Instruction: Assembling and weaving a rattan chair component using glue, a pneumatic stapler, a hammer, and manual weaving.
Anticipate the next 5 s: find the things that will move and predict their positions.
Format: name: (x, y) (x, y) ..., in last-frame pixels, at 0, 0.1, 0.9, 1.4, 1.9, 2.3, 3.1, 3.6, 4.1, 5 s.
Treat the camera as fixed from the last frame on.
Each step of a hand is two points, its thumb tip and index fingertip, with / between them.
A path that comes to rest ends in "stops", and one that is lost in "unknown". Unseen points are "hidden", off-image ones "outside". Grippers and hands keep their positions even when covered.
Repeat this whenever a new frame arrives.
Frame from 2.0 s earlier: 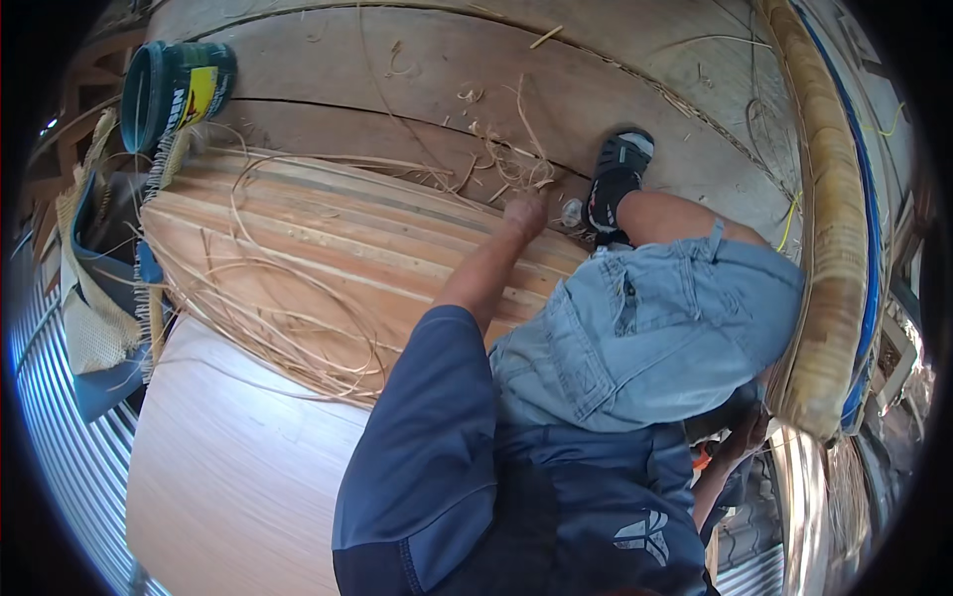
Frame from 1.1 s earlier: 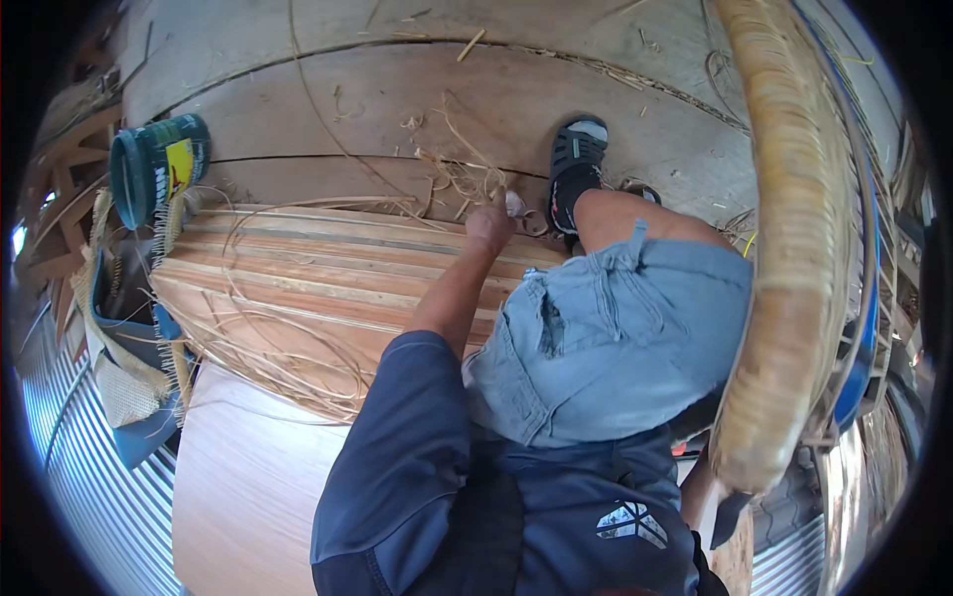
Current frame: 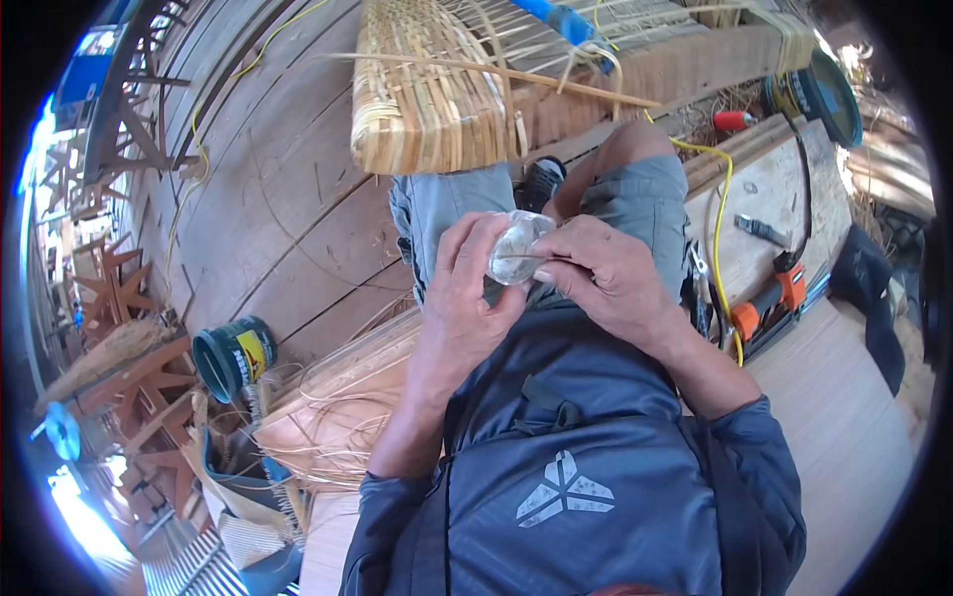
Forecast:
clear plastic glue cup: (518, 247) (532, 239) (548, 201) (548, 195) (496, 132) (525, 71) (495, 79) (454, 79) (500, 144) (515, 148)
small glue applicator stick: (524, 258) (544, 244) (571, 190) (578, 190) (581, 122) (568, 114) (555, 109) (551, 111) (568, 148) (580, 129)
left hand: (510, 282)/(499, 219) (521, 273)/(517, 209) (547, 234)/(534, 174) (545, 228)/(537, 168) (504, 156)/(467, 80) (505, 48)/(521, 64) (460, 63)/(488, 72) (435, 75)/(448, 70) (495, 181)/(495, 115) (511, 185)/(513, 121)
right hand: (546, 270)/(537, 243) (572, 255)/(563, 232) (586, 212)/(585, 195) (602, 189)/(590, 185) (614, 149)/(608, 127) (598, 136)/(592, 118) (590, 117)/(582, 104) (584, 125)/(581, 111) (600, 158)/(598, 141) (610, 141)/(600, 129)

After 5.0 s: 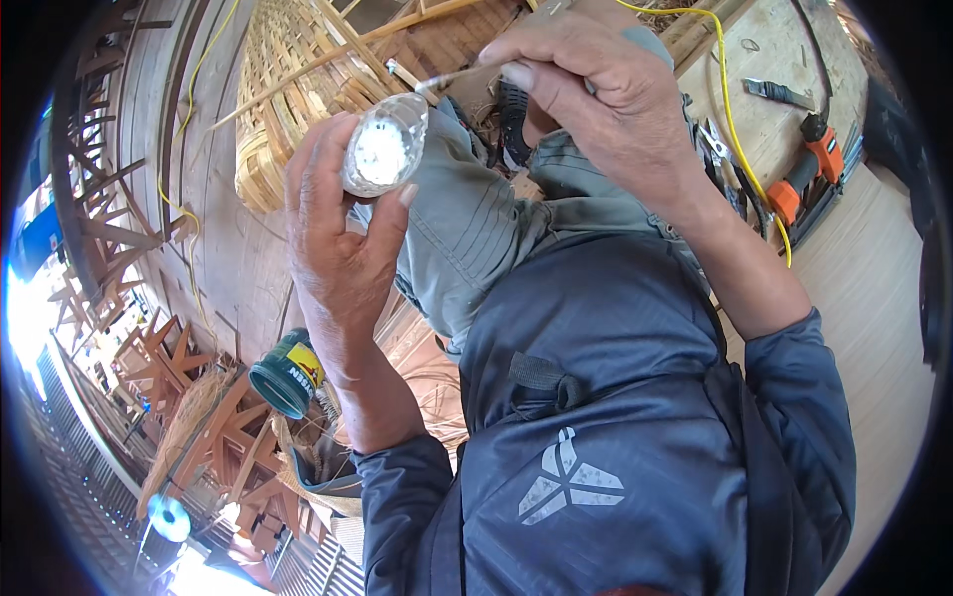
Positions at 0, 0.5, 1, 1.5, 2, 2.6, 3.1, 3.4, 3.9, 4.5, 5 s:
clear plastic glue cup: (386, 145) (247, 89) (256, 160) (355, 247) (336, 316) (420, 381) (438, 376) (438, 376) (438, 376) (438, 376) hidden
small glue applicator stick: (456, 76) (411, 66) (412, 67) (332, 271) hidden hidden hidden hidden hidden hidden hidden
woven rattan chair frame: (357, 57) (357, 57) (357, 57) (357, 57) (357, 57) (357, 57) (357, 57) (357, 57) (381, 26) (370, 29) (412, 12)
long rattan strip: (365, 37) (365, 37) (365, 37) (365, 37) (367, 59) (359, 46) (366, 12) (391, 0) outside stops
left hand: (403, 191)/(356, 121) (190, 146)/(248, 85) (216, 229)/(241, 143) (381, 283)/(320, 244) (351, 329)/(323, 312) (430, 382)/(417, 379) (417, 412)/(395, 412) (385, 267)/(323, 246) (431, 119)/(314, 82) (382, 117)/(318, 73) (449, 90)/(339, 55)
right hand: (506, 72)/(488, 60) (463, 61)/(446, 40) (467, 50)/(443, 40) (388, 248)/(349, 245) (484, 64)/(472, 29) (546, 58)/(548, 43) outside (435, 91)/(426, 63) (486, 126)/(495, 130) (429, 97)/(454, 109) (526, 84)/(522, 96)

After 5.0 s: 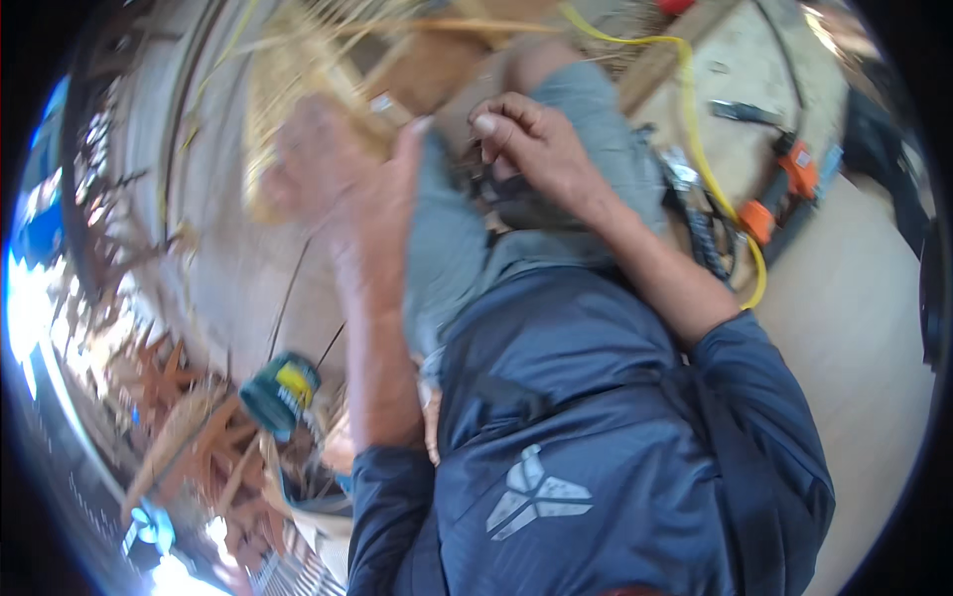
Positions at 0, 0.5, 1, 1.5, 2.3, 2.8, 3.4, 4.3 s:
woven rattan chair frame: (380, 60) (386, 38) (346, 98) (371, 108) (360, 117) (364, 122) (362, 119) (361, 114)
orange pneumatic stapler: (782, 191) (772, 166) (803, 218) (660, 186) (440, 243) (424, 248) (428, 225) (750, 184)
left hand: (413, 129)/(318, 98) (388, 129)/(302, 110) (381, 152)/(291, 129) (393, 151)/(319, 131) (386, 157)/(323, 134) (382, 155)/(323, 131) (389, 147)/(332, 122) (399, 125)/(323, 109)
right hand: (480, 121)/(479, 131) (756, 162)/(782, 175) (794, 207)/(797, 206) (677, 204)/(659, 174) (551, 233)/(512, 150) (553, 225)/(501, 141) (571, 194)/(506, 118) (748, 191)/(770, 180)

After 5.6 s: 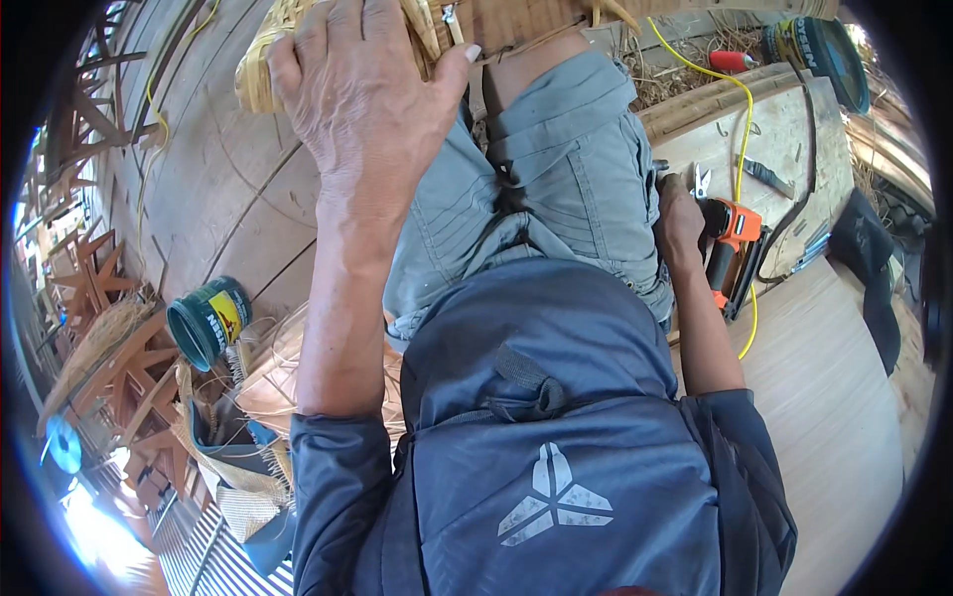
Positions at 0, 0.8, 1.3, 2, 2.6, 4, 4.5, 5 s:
woven rattan chair frame: (447, 22) (478, 35) (470, 40) (474, 30) outside outside outside outside
hammer with dark handle: (663, 186) (566, 87) (518, 69) (652, 60) (673, 208) hidden (695, 246) (695, 246)
left hand: (450, 46)/outside (470, 54)/outside (487, 51)/outside (459, 51)/outside outside outside outside outside
right hand: (652, 185)/(667, 192) (620, 154)/(640, 130) (604, 118)/(619, 91) (659, 119)/(662, 124) (667, 239)/(679, 252) (706, 117)/(722, 92) (775, 87)/(761, 69) (866, 165)/(862, 162)

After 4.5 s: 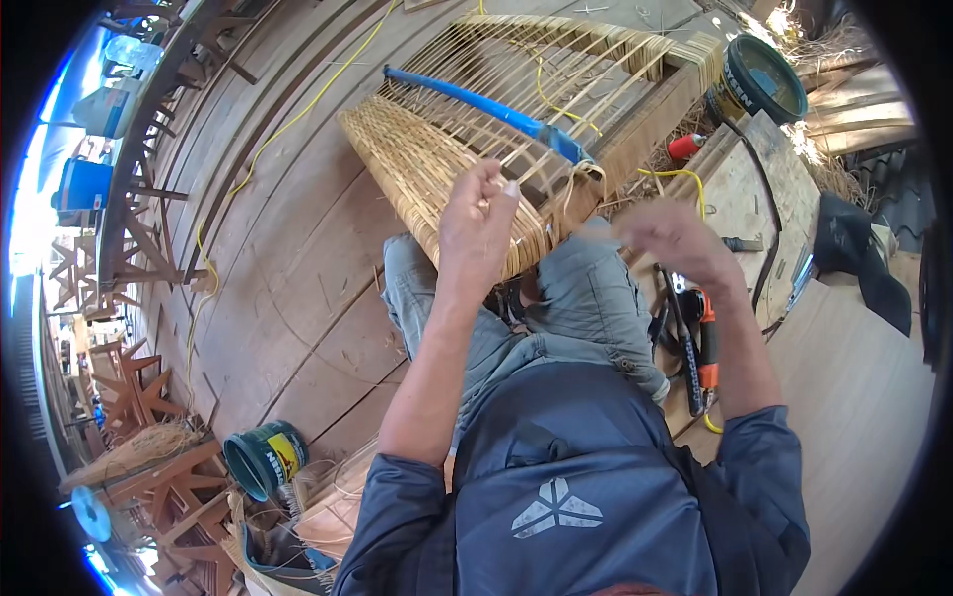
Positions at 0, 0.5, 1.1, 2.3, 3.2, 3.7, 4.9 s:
woven rattan chair frame: (521, 127) (514, 130) (504, 186) (464, 228) stops
long rattan strip: (558, 209) (570, 170) (576, 276) (705, 120) (456, 227) (428, 196) (518, 237)
left hand: (509, 193)/(493, 176) (419, 182)/(427, 186) (389, 294)/(407, 287) (456, 329)/(494, 330) (407, 239)/(403, 235) (385, 227)/(384, 248) (464, 223)/(470, 227)
right hand: (644, 228)/(633, 220) (792, 187)/(786, 188) (653, 159)/(632, 151) (753, 125)/(755, 116) (501, 221)/(515, 240) (446, 226)/(470, 198) (524, 239)/(520, 232)

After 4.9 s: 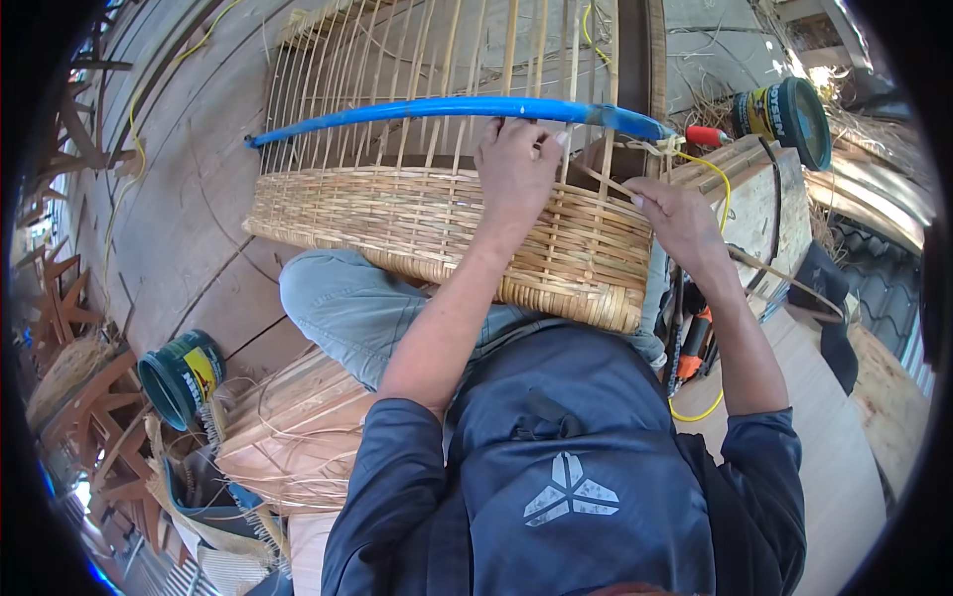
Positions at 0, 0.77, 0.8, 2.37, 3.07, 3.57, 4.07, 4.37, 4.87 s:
woven rattan chair frame: (469, 142) (469, 142) (469, 142) (469, 142) (469, 142) (451, 84) (436, 79) (429, 84) (422, 88)
long rattan strip: (610, 183) (614, 139) (613, 137) (637, 159) (589, 185) (648, 197) (637, 193) (643, 175) (611, 203)
left hand: (554, 141)/(549, 146) (474, 149)/(464, 149) (482, 149)/(470, 149) (229, 213)/(216, 216) (314, 153)/(305, 139) (734, 200)/(736, 176) (737, 190)/(732, 186) (738, 164)/(731, 164) (721, 180)/(718, 170)
right hand: (642, 197)/(631, 183) (512, 170)/(528, 169) (512, 168)/(529, 167) (760, 211)/(765, 185) (717, 209)/(708, 186) (706, 229)/(704, 201) (704, 225)/(707, 192) (706, 223)/(711, 195) (696, 233)/(702, 192)

